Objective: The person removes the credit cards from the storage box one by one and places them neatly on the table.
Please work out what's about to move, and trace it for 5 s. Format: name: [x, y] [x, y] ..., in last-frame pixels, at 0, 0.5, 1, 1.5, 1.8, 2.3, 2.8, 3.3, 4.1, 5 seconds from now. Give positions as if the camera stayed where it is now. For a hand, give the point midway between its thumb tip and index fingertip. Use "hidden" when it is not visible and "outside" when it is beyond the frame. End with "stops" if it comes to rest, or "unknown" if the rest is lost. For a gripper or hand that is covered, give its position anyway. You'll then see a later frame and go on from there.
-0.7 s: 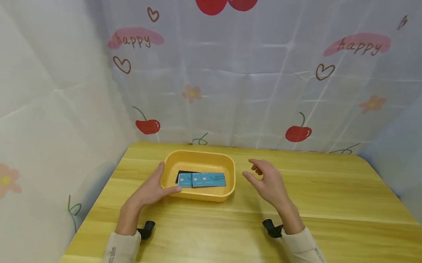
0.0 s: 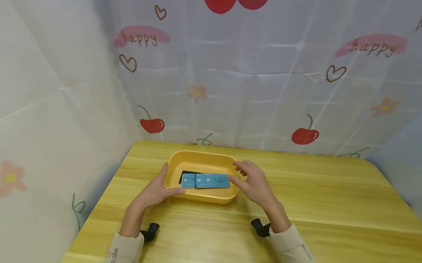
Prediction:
blue VIP credit card: [217, 180] [217, 180] [217, 180] [217, 180] [212, 178] [207, 181] [207, 181] [205, 180] [208, 176] [214, 177]
right hand: [231, 171] [222, 175] [214, 176] [209, 177] [208, 177] [206, 181] [207, 183] [205, 182] [201, 177] [207, 175]

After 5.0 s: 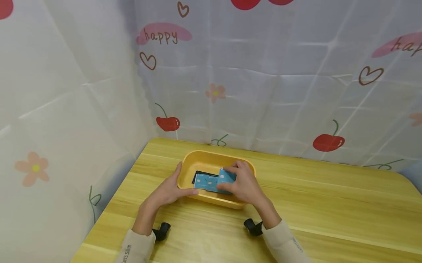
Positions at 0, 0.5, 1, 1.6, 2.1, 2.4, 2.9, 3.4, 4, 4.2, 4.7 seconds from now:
blue VIP credit card: [228, 180] [242, 181] [260, 182] [274, 184] [271, 186] [270, 188] [272, 190] stops
right hand: [221, 178] [235, 181] [252, 181] [267, 183] [264, 186] [263, 187] [267, 189] [268, 189] [268, 184] [267, 180] [258, 178]

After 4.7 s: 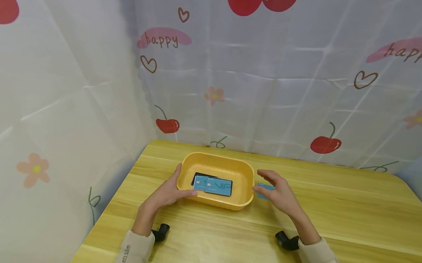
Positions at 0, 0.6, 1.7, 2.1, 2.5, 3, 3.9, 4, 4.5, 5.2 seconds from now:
right hand: [257, 179] [240, 181] [220, 179] [215, 181] [215, 183] [216, 185] [215, 185] [215, 184] [214, 181] [211, 182]

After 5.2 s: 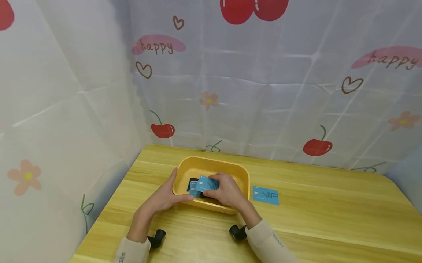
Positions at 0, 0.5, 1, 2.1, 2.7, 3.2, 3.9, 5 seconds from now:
blue VIP credit card: [209, 184] [210, 186] [225, 189] [258, 196] [276, 201] [288, 201] [293, 202] [293, 199]
right hand: [207, 185] [209, 187] [223, 189] [254, 195] [272, 201] [284, 200] [290, 202] [289, 200]

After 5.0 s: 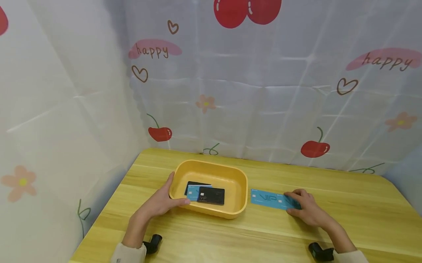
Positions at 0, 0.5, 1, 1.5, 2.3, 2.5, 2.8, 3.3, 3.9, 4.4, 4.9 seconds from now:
right hand: [287, 202] [286, 203] [288, 200] [286, 196] [250, 188] [242, 189] [236, 189] [218, 193] [208, 193] stops

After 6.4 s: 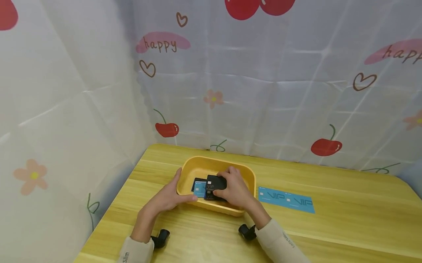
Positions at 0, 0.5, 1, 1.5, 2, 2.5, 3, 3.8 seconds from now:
black VIP credit card: [218, 183] [219, 185] [230, 187] [242, 189] [254, 193] [274, 197] [298, 204] [326, 209]
right hand: [216, 184] [217, 185] [228, 187] [239, 190] [251, 193] [270, 198] [293, 205] [324, 209]

